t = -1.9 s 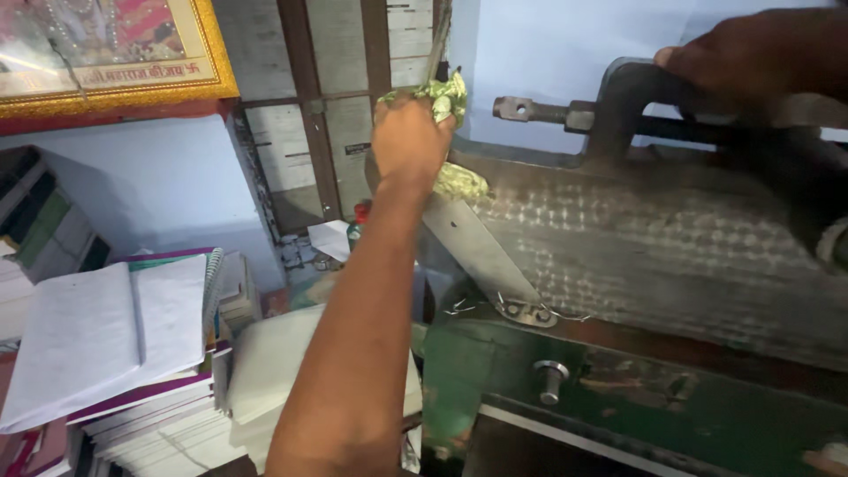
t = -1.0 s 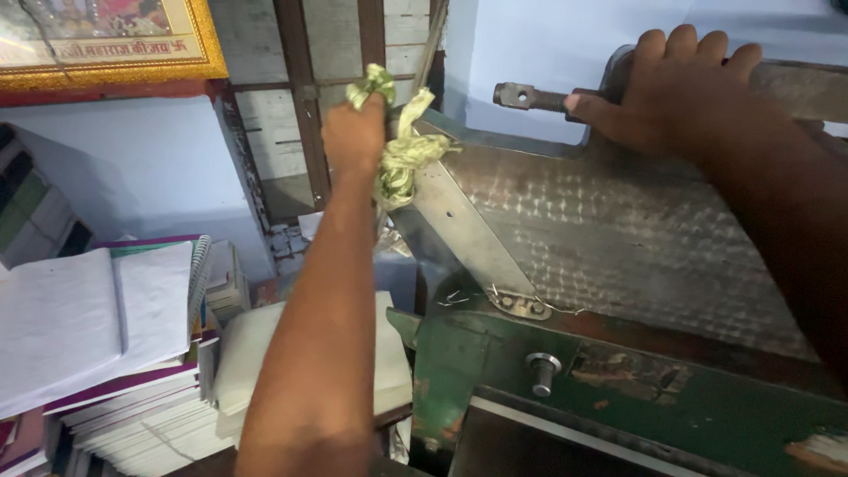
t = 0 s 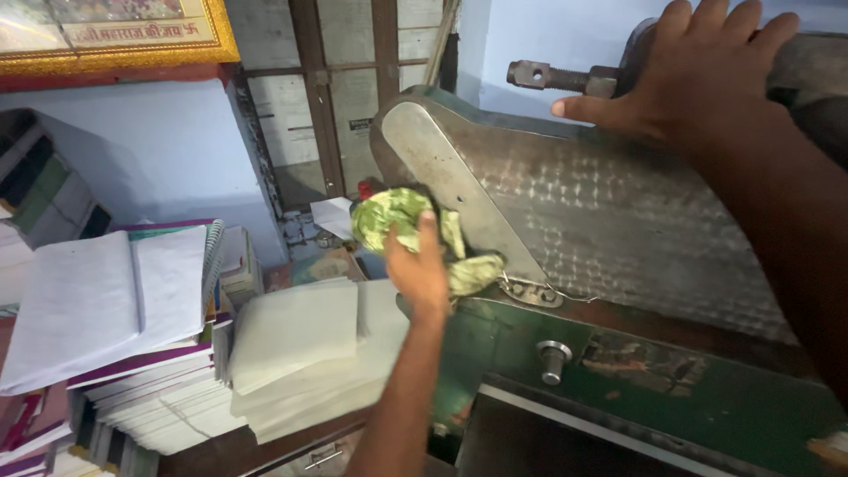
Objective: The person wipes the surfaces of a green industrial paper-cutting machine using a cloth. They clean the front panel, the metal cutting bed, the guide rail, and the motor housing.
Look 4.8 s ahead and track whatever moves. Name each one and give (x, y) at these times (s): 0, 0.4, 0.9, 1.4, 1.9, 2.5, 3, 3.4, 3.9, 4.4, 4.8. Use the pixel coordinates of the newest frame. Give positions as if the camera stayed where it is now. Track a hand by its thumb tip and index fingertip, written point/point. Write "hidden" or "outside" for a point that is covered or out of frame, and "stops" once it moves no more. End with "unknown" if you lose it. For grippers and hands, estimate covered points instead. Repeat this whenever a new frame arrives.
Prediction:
green patterned cloth: (413, 232) (593, 289) (638, 340) (548, 311) (448, 303) (439, 288) (429, 347) (430, 385) (433, 399) (476, 397) (497, 377)
left hand: (426, 214)/(395, 221) (624, 346)/(613, 313) (639, 361)/(634, 342) (541, 342)/(537, 315) (446, 323)/(432, 297) (440, 309)/(446, 278) (425, 315)/(423, 306) (426, 348)/(416, 340) (435, 380)/(419, 369) (459, 368)/(450, 371) (478, 349)/(467, 340)
right hand: (576, 123)/(693, 3) (578, 120)/outside (583, 122)/outside (587, 123)/(693, 4) (587, 119)/(699, 5) (591, 118)/(670, 29) (584, 116)/(668, 8) unknown

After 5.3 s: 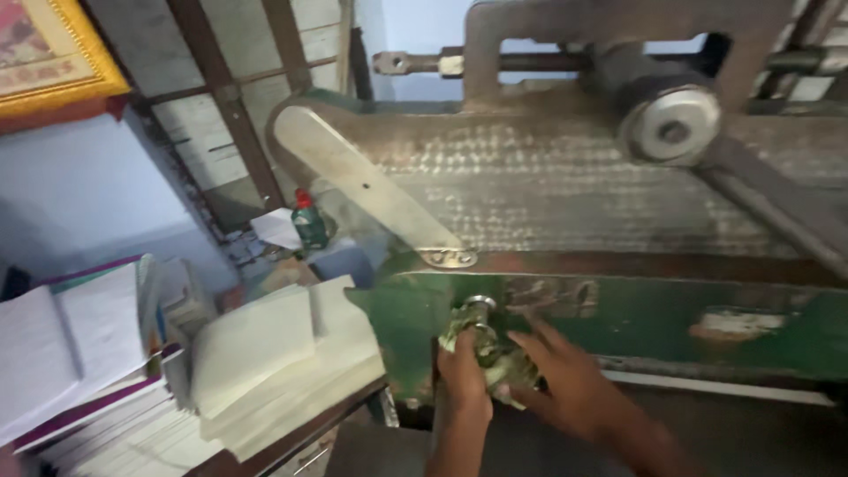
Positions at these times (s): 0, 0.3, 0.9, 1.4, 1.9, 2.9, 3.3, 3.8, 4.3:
green patterned cloth: (488, 351) (555, 377) (773, 325) outside outside outside outside outside outside
left hand: (467, 331)/(464, 323) (540, 358)/(545, 356) (815, 307)/(775, 268) outside outside outside outside outside outside
right hand: (512, 390)/(512, 331) (564, 440)/(562, 352) (732, 370)/(821, 274) (840, 258)/outside outside outside outside outside outside

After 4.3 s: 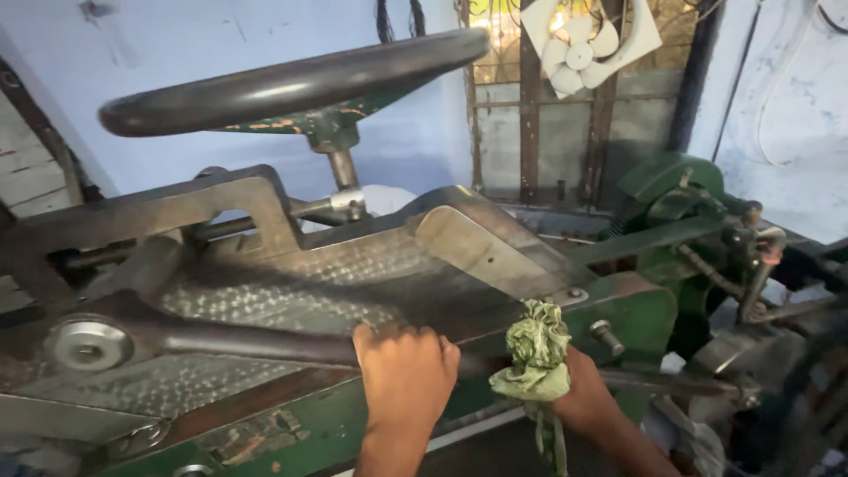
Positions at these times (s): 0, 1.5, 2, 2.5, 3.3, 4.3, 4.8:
green patterned cloth: (534, 355) (627, 368) (653, 377) (686, 400) (716, 425) outside outside
left hand: (446, 340)/(425, 358) (588, 381)/(574, 369) (621, 382)/(607, 362) (688, 416)/(675, 358) (738, 471)/(736, 396) outside/(746, 463) outside
right hand: (525, 386)/(528, 355) (626, 392)/(635, 362) (659, 402)/(664, 373) (673, 421)/(670, 376) (725, 472)/(709, 441) outside outside

